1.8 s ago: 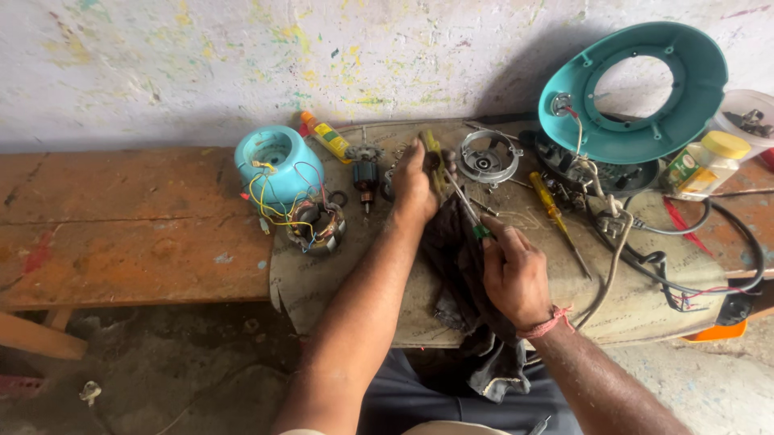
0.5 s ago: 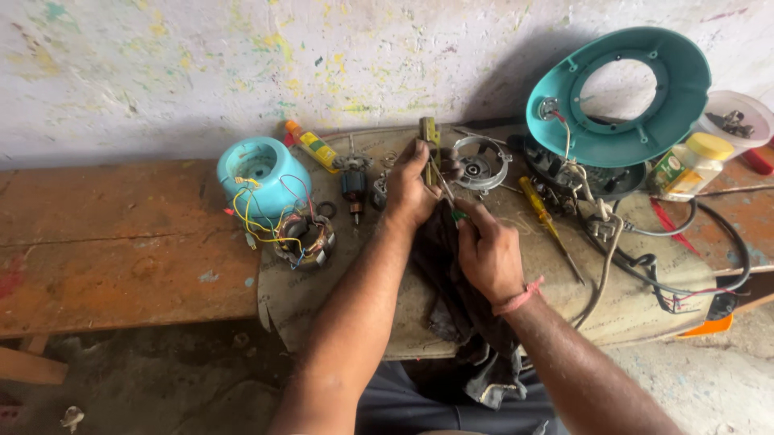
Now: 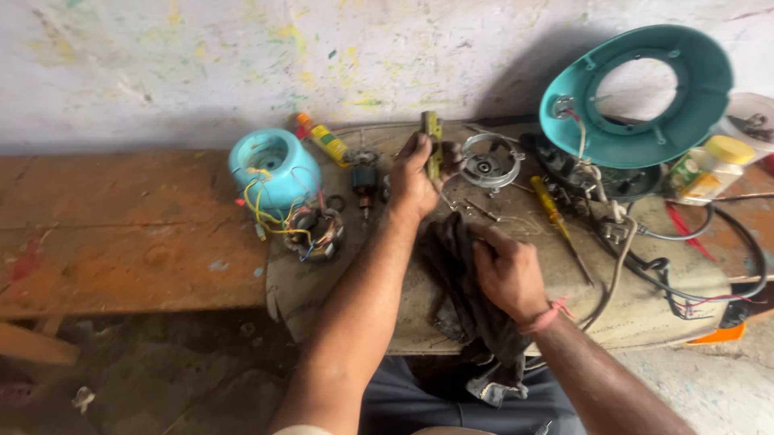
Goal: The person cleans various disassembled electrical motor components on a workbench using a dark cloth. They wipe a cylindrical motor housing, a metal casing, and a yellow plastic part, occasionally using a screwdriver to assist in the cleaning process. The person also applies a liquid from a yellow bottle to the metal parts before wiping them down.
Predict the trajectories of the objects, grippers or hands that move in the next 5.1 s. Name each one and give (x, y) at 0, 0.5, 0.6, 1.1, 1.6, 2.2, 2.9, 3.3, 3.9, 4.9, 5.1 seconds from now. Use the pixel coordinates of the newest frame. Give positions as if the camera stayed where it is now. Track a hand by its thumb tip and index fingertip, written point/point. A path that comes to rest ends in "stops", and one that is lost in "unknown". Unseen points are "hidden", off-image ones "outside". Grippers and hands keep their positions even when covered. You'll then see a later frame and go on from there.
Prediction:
green-handled screwdriver: (467, 227) (472, 225) (467, 225) (465, 229) (458, 215) (471, 228) (458, 213) (454, 213) (452, 204) (558, 206) (558, 215)
left hand: (422, 138)/(432, 137) (424, 140)/(443, 132) (425, 140)/(444, 133) (416, 139)/(443, 129) (420, 139)/(444, 136) (413, 140)/(442, 135) (416, 139)/(450, 134) (409, 137)/(451, 137) (409, 140)/(448, 140) (412, 135)/(437, 121) (410, 137)/(433, 121)
right hand: (480, 237)/(474, 217) (479, 244)/(474, 214) (477, 242)/(471, 211) (472, 247)/(465, 221) (471, 237)/(463, 214) (473, 247)/(472, 217) (466, 236)/(462, 210) (465, 236)/(459, 214) (465, 238)/(461, 214) (557, 242)/(559, 216) (520, 238)/(533, 217)

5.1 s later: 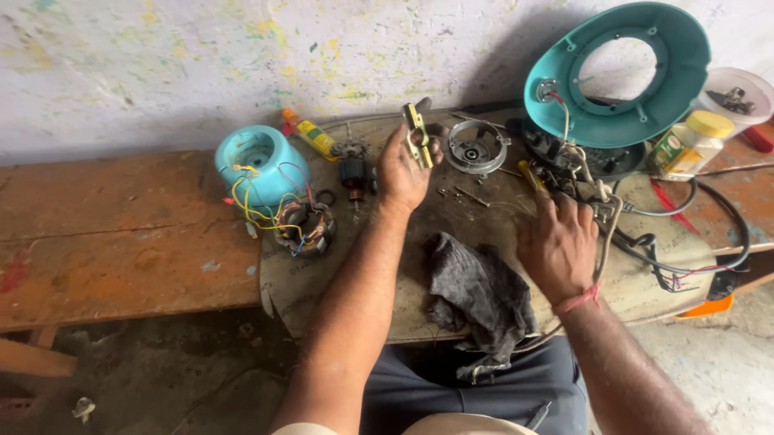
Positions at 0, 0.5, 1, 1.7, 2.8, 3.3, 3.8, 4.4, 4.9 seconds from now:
yellowish metal motor bracket: (417, 137) (423, 142) (420, 134) (428, 143) (419, 149) (421, 142) (428, 135) (431, 144) (432, 164)
green-handled screwdriver: (556, 197) (557, 219) stops
dark cleaning cloth: (481, 296) (481, 275) (469, 293) (472, 279) (471, 262) (470, 269) (486, 264) (483, 262) (491, 254)
left hand: (404, 123)/(427, 107) (407, 130)/(425, 121) (405, 129)/(431, 123) (414, 136)/(431, 131) (395, 129)/(426, 118) (407, 133)/(438, 123) (411, 132)/(436, 123) (414, 132)/(443, 125) (431, 171)/(431, 163)
right hand: (518, 221)/(531, 199) (464, 160)/(472, 150) (430, 176)/(427, 158) (438, 175)/(439, 165) (459, 178)/(459, 165) (438, 182)/(434, 166) (451, 175)/(452, 158) (442, 180)/(449, 166) (466, 170)/(471, 163)

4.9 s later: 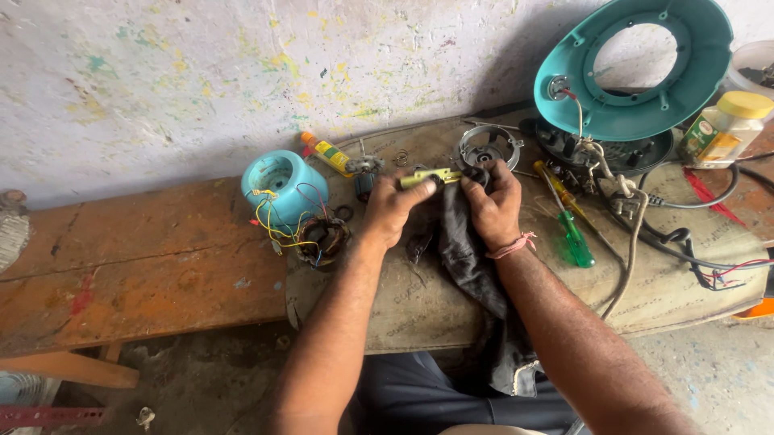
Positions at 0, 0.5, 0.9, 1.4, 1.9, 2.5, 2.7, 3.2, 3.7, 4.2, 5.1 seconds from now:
yellowish metal motor bracket: (432, 178) (434, 173) (417, 192) (420, 185) (424, 178) (422, 183) (422, 187) (421, 195) (426, 161) (417, 170) (424, 167)
dark cleaning cloth: (474, 268) (473, 269) (474, 270) (465, 283) (466, 283) (471, 282) (468, 281) (473, 276) (467, 271) (459, 286) (453, 283)
left hand: (430, 185)/(431, 176) (420, 176)/(427, 174) (429, 186)/(428, 174) (415, 182)/(430, 183) (417, 182)/(430, 188) (413, 181)/(429, 182) (415, 182)/(431, 183) (411, 179)/(425, 177) (415, 162)/(429, 159) (407, 160)/(427, 152) (414, 161)/(431, 147)
right hand: (466, 180)/(471, 173) (467, 177)/(471, 166) (476, 176)/(489, 167) (433, 193)/(431, 174) (438, 194)/(433, 181) (442, 200)/(427, 181) (443, 205)/(428, 185) (476, 192)/(464, 185) (453, 179)/(445, 161) (437, 216)/(428, 201) (433, 202)/(436, 191)

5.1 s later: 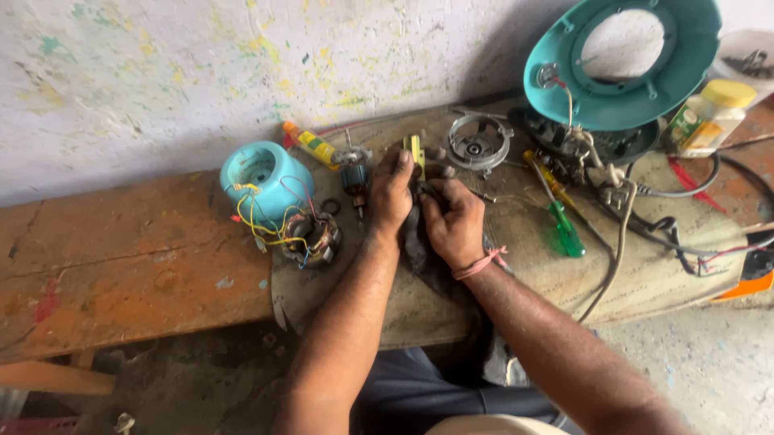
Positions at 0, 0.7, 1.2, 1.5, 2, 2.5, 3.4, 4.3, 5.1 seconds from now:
yellowish metal motor bracket: (416, 160) (427, 157) (424, 156) (403, 156) (407, 146) (414, 149) (410, 152) (404, 159) (412, 155)
dark cleaning cloth: (447, 278) (451, 275) (445, 273) (448, 271) (444, 275) (440, 271) (447, 276) (451, 277) (462, 284)
left hand: (406, 153)/(422, 139) (422, 160)/(438, 145) (418, 161)/(435, 147) (397, 154)/(417, 135) (397, 156)/(420, 143) (406, 158)/(423, 149) (400, 161)/(423, 152) (386, 154)/(416, 138) (392, 159)/(422, 151)
right hand: (426, 195)/(429, 184) (428, 188)/(432, 186) (426, 185)/(433, 183) (438, 189)/(444, 188) (421, 190)/(414, 169) (426, 182)/(429, 170) (422, 197)/(414, 175) (432, 211)/(416, 190) (438, 197)/(433, 184)

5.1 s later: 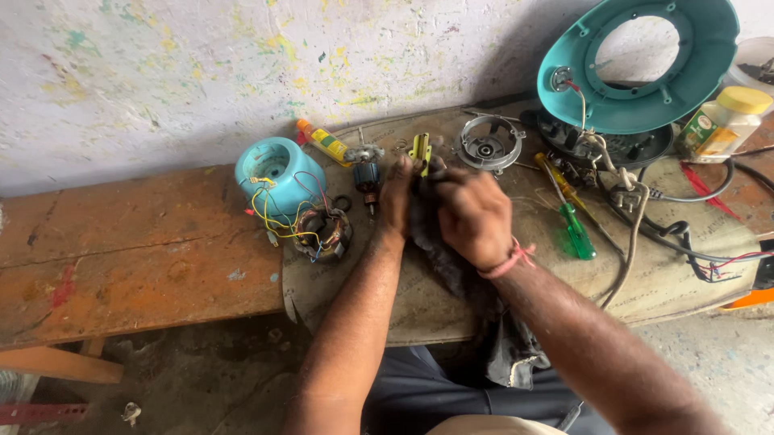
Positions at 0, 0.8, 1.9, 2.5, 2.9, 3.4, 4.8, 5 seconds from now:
yellowish metal motor bracket: (421, 155) (427, 153) (422, 170) (422, 176) (428, 166) (413, 178) (415, 182) (419, 182)
left hand: (401, 159)/(431, 151) (408, 159)/(431, 154) (413, 165)/(439, 150) (410, 158)/(433, 147) (408, 160)/(429, 153) (376, 156)/(418, 136) (397, 158)/(399, 125) (382, 162)/(395, 121)
right hand: (446, 196)/(442, 183) (430, 193)/(425, 180) (493, 198)/(499, 188) (490, 199)/(485, 184) (450, 180)/(462, 153) (425, 221)/(410, 200) (463, 204)/(452, 193) (453, 210)/(458, 195)

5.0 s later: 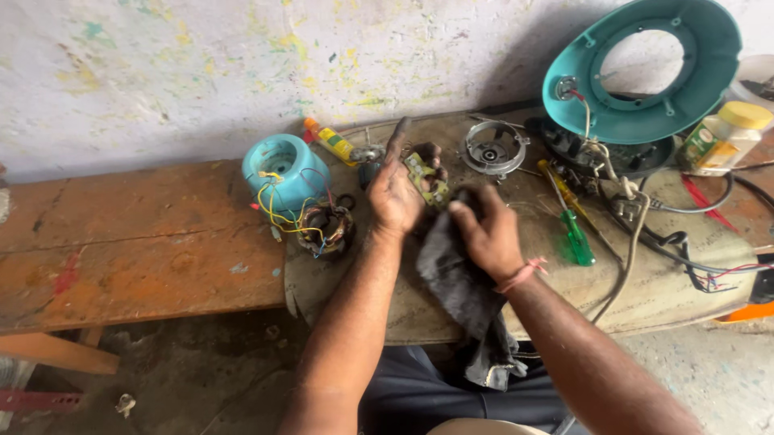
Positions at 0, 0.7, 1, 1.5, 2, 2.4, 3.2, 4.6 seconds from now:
yellowish metal motor bracket: (427, 180) (416, 168) (408, 152) (419, 157) (427, 163) (423, 161) (409, 151) (445, 163)
left hand: (392, 158)/(406, 119) (404, 158)/(422, 150) (400, 160)/(413, 152) (393, 154)/(430, 147) (393, 153)/(434, 153) (396, 157)/(427, 153) (404, 158)/(429, 156) (428, 143)/(462, 149)
right hand: (459, 210)/(465, 196) (474, 202)/(476, 188) (424, 200)/(419, 172) (448, 180)/(446, 157) (444, 202)/(434, 183) (426, 207)/(419, 188) (436, 183)/(428, 151) (558, 220)/(562, 206)

